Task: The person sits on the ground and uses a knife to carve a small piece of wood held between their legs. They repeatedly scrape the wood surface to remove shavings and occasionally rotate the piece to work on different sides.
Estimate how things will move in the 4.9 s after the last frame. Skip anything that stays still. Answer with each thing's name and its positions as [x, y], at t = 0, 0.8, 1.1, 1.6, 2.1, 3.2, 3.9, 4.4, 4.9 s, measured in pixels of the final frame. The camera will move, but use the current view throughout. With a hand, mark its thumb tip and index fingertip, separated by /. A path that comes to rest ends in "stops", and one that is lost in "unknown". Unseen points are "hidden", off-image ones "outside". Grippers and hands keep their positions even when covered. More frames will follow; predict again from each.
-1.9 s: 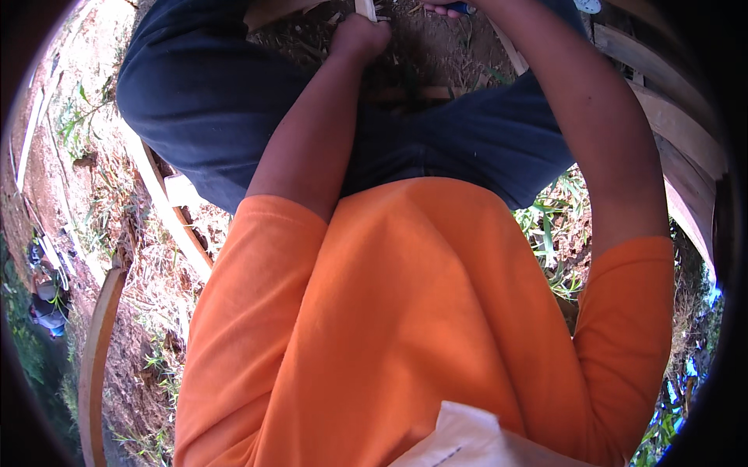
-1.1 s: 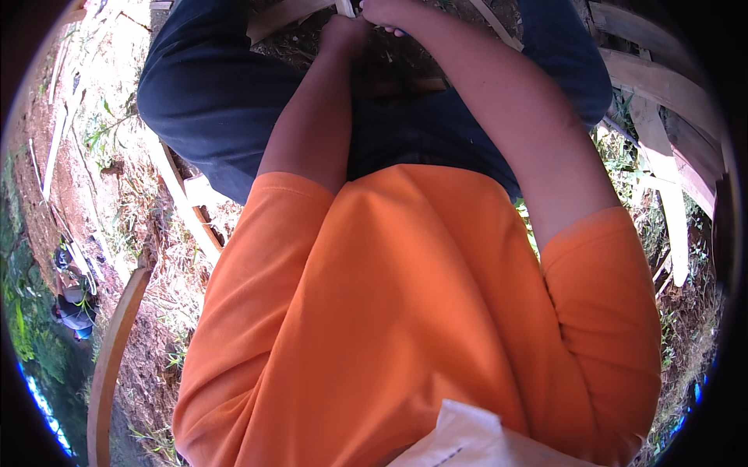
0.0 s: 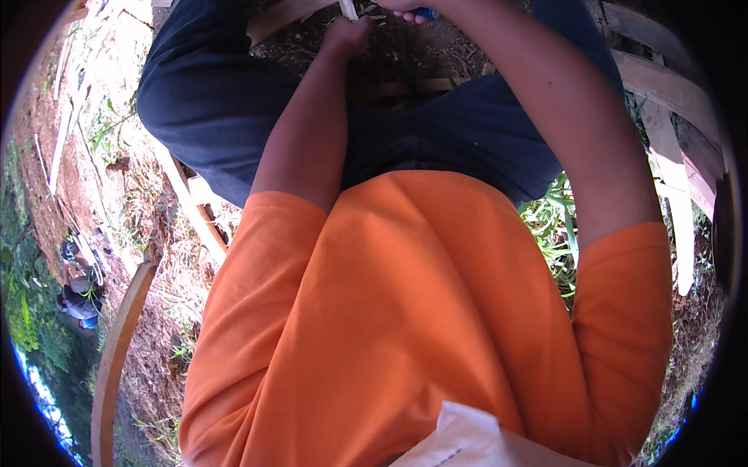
small pale wood piece: [348, 9] [348, 8] [348, 7] [361, 12] [349, 11] [348, 10] [344, 9] [353, 16] outside
blue-handled carving knife: [423, 13] [410, 17] [405, 18] [414, 18] [425, 18] [424, 14] [445, 5] outside [470, 2]
left hand: [366, 20]/[353, 29] [372, 16]/[355, 31] [364, 16]/[351, 29] [375, 18]/[362, 25] [369, 24]/[367, 28] [365, 26]/[366, 34] [364, 21]/[366, 29] [352, 15]/[383, 12] outside
right hand: [381, 4]/[379, 11] [356, 5]/outside [366, 8]/[364, 9] [346, 3]/outside outside outside outside outside outside

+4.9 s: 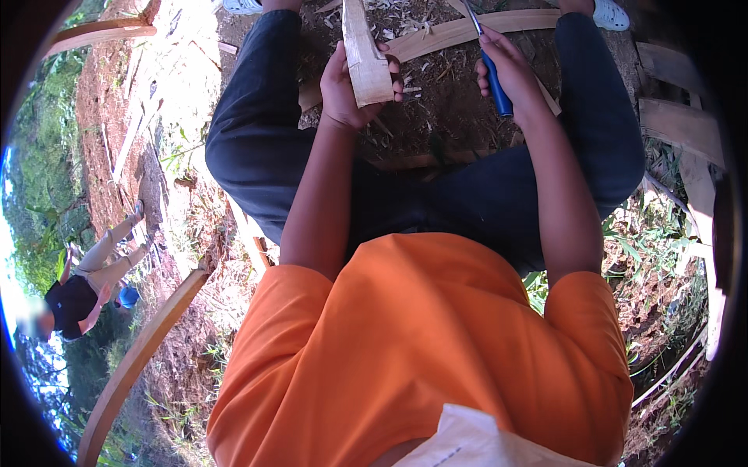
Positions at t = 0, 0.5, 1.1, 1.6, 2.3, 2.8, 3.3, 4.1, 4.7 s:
small pale wood piece: [365, 56] [348, 55] [380, 72] [387, 73] stops
blue-handled carving knife: [492, 76] [489, 79] [466, 97] [453, 103] [451, 101] [453, 97] [456, 94] [436, 96] [449, 87]
left hand: [337, 43]/[386, 46] [312, 52]/[367, 36] [385, 75]/[376, 87] [400, 86]/[379, 90] [404, 86]/[384, 90] [404, 86]/[384, 91] [403, 81]/[387, 90] stops
right hand: [481, 40]/[476, 33] [481, 45]/[472, 45] [451, 77]/[452, 56] [427, 87]/[414, 68] [420, 82]/[407, 70] [399, 81]/[403, 73] [414, 72]/[409, 65] [402, 75]/[398, 61] [411, 69]/[403, 75]

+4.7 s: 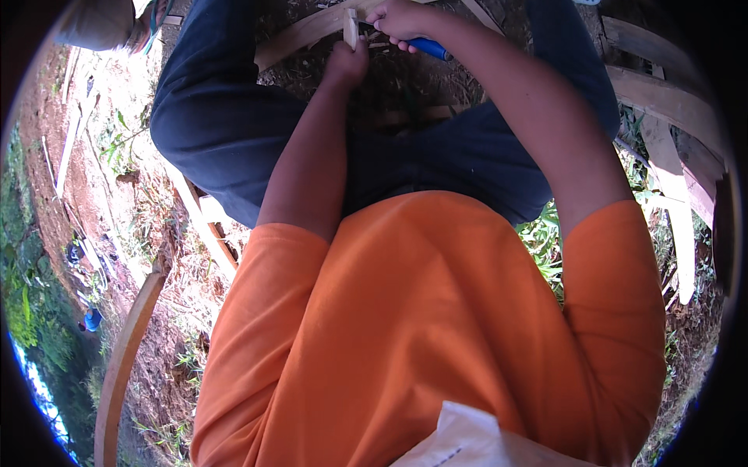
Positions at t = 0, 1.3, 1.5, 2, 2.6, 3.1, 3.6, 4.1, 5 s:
small pale wood piece: [351, 30] [349, 32] [344, 29] [344, 32] [338, 36] [346, 40] [344, 39] [333, 39] [344, 43]
blue-handled carving knife: [416, 43] [402, 55] [399, 64] [411, 63] [397, 51] [411, 56] [413, 54] [377, 60] [407, 57]
left hand: [364, 37]/[347, 51] [363, 35]/[350, 52] [354, 35]/[343, 51] [362, 39]/[357, 51] [354, 53]/[347, 63] [359, 56]/[353, 63] [358, 53]/[356, 63] [349, 58]/[344, 62] [355, 52]/[351, 63]
right hand: [376, 25]/[366, 32] [367, 30]/[362, 35] [354, 27]/[351, 27] [371, 34]/[361, 33] [366, 34]/[360, 44] [375, 25]/[366, 25] [369, 33]/[359, 31] [351, 23]/[349, 31] [367, 38]/[369, 48]

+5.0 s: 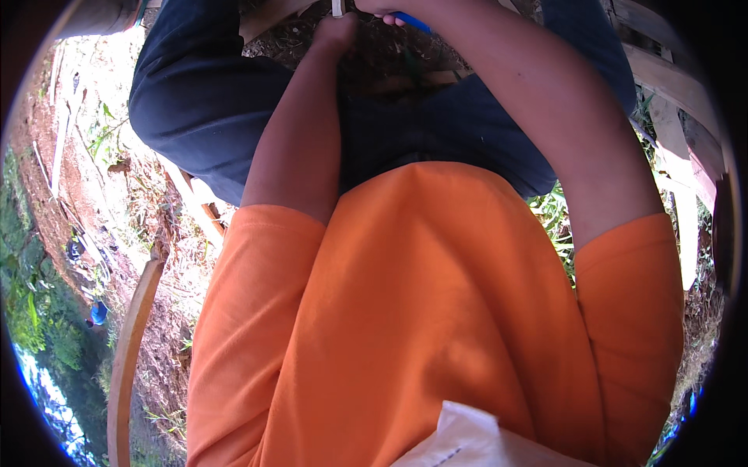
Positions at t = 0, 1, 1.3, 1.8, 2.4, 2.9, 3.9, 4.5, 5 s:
blue-handled carving knife: [408, 20] [413, 10] [403, 19] [414, 7] [425, 13] [399, 24] [430, 13] [414, 25] [429, 31]
left hand: [350, 17]/[346, 29] [363, 14]/[356, 23] [359, 15]/[353, 26] [362, 20]/[347, 24] [361, 16]/[348, 21] [358, 15]/[348, 22] [367, 21]/[339, 20] stops
right hand: [362, 1]/[365, 11] outside/[370, 7] outside/[359, 6] outside outside outside/[361, 4] outside outside/[361, 2] outside

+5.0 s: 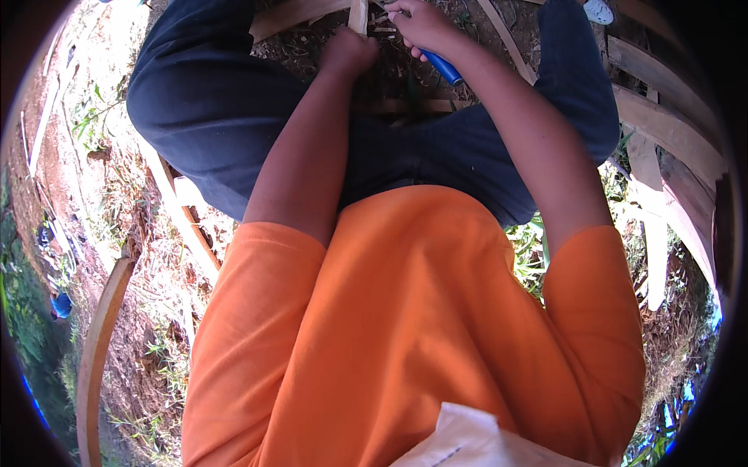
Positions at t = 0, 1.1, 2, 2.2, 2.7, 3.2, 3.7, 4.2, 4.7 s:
blue-handled carving knife: [434, 58] [405, 50] [446, 42] [445, 43] [411, 74] [438, 63] [438, 50] [414, 75] [417, 52]
right hand: [394, 13]/[386, 9] [370, 5]/[370, 9] [386, 14]/[381, 21] [388, 16]/[383, 22] [373, 11]/[373, 14] [395, 18]/[383, 16] [385, 17]/[379, 20] [380, 24]/[373, 26] [381, 9]/[374, 17]

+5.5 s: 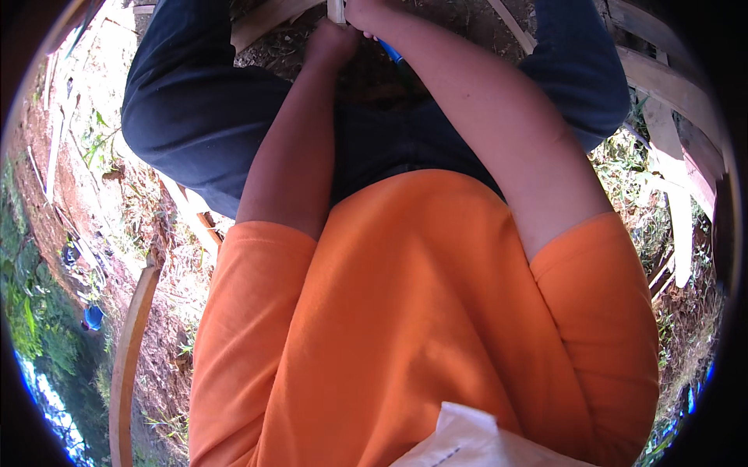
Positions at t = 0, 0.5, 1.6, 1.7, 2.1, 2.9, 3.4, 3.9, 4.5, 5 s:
blue-handled carving knife: [388, 49] [424, 41] [389, 45] [394, 42] [415, 31] [414, 31] [413, 31] [413, 23] [395, 48] [397, 21]
right hand: outside outside/[363, 5] outside outside outside/[357, 4] outside [365, 0]/[357, 8] [364, 2]/[364, 12] outside/[350, 1] outside

